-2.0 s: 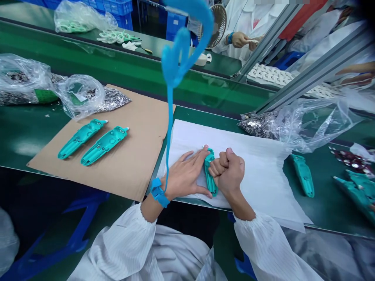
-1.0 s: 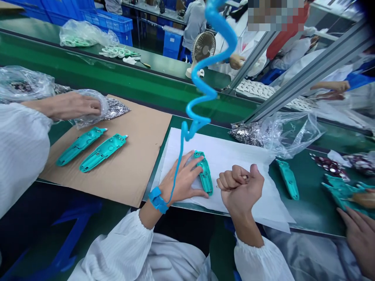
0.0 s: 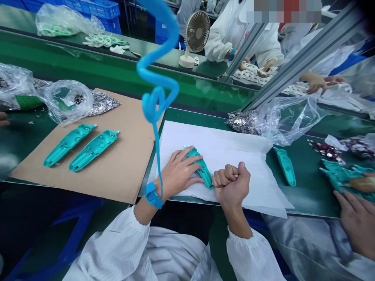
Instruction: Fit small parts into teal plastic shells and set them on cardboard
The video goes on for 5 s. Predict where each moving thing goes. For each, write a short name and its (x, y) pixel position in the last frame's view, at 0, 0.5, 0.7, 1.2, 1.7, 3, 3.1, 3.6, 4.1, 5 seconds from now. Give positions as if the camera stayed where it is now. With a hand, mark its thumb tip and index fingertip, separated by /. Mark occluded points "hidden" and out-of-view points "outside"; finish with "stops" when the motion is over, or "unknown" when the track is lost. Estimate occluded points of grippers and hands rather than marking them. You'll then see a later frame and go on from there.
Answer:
right hand: (241, 160)/(234, 183) (237, 162)/(232, 184) (234, 162)/(230, 183) (242, 166)/(236, 187) (240, 167)/(233, 188) (247, 170)/(240, 189) (249, 169)/(242, 188) (240, 167)/(236, 187) (238, 145)/(235, 163) (219, 156)/(218, 167)

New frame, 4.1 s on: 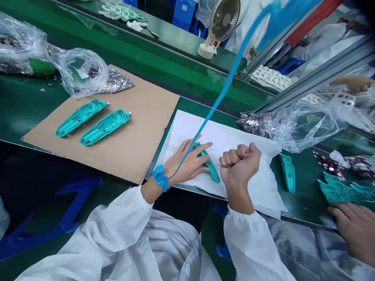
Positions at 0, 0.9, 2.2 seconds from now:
left hand: (209, 171)/(206, 164) (209, 170)/(206, 164) (218, 174)/(221, 150)
right hand: (251, 143)/(245, 160) (232, 150)/(228, 161) (226, 177)/(224, 167)

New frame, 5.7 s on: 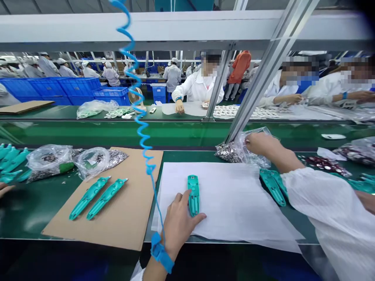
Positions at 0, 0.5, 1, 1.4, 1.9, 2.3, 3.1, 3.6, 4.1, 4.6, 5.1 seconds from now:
left hand: (201, 214)/(191, 190) (199, 219)/(197, 194) (206, 218)/(201, 197) (207, 217)/(201, 196) (207, 221)/(202, 190) (212, 222)/(204, 182) (215, 226)/(202, 180) (215, 222)/(202, 180) (214, 224)/(201, 179) (215, 224)/(199, 179) (216, 226)/(197, 178)
right hand: (248, 144)/(249, 146) (220, 201)/(216, 199) (208, 214)/(200, 210) (210, 216)/(204, 215) (209, 210)/(210, 213) (215, 171)/(213, 170) (211, 171)/(204, 174) (209, 171)/(202, 178) (213, 169)/(207, 177) (208, 170)/(202, 177) (201, 172)/(197, 180)

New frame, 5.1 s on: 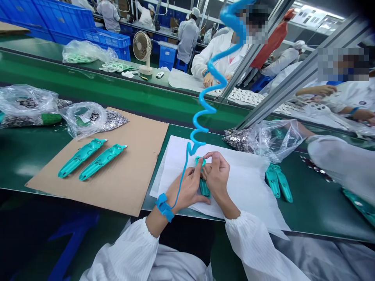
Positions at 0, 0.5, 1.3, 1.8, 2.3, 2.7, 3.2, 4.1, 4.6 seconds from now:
left hand: (213, 205)/(206, 158) (212, 204)/(205, 159) (206, 202)/(211, 172) (211, 201)/(211, 171) (211, 200)/(211, 171) (211, 200)/(215, 175) (211, 199)/(213, 174) (210, 199)/(213, 178) (212, 199)/(214, 175)
right hand: (215, 153)/(206, 160) (205, 156)/(201, 163) (240, 177)/(227, 177) (238, 177)/(224, 176) (236, 177)/(224, 179) (237, 175)/(227, 181) (238, 178)/(228, 183) (239, 181)/(228, 185) (229, 176)/(220, 181)

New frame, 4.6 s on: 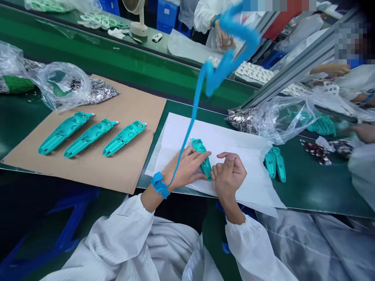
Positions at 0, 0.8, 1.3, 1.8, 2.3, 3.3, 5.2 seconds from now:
teal plastic shell: (203, 158) (201, 161) (202, 159) (204, 157) (235, 152) hidden hidden
teal plastic shell: (124, 138) (124, 138) (124, 138) (124, 138) (124, 138) (124, 138) (179, 146)
left hand: (208, 178)/(213, 155) (207, 178)/(211, 155) (207, 176)/(212, 153) (206, 176)/(211, 151) (205, 171)/(214, 144) (197, 155)/(201, 145) (178, 155)/(169, 148)
right hand: (231, 156)/(219, 161) (235, 161)/(222, 165) (218, 163)/(208, 166) (210, 167)/(213, 163) (227, 161)/(230, 163) unknown

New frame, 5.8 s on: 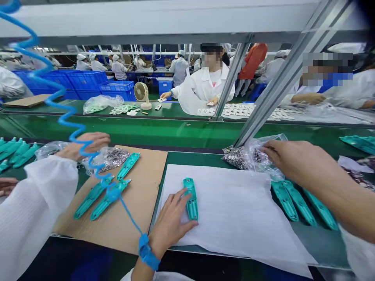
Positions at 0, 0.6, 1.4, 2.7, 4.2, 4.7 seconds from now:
left hand: (195, 223)/(193, 195) (206, 229)/(200, 195) (207, 226)/(200, 193) (207, 230)/(197, 203) (206, 226)/(197, 202) (206, 230)/(192, 187)
right hand: (260, 156)/(261, 156) (205, 216)/(200, 220) (202, 221)/(201, 226) (198, 180)/(194, 178) (199, 179)/(194, 185) (195, 179)/(189, 184)

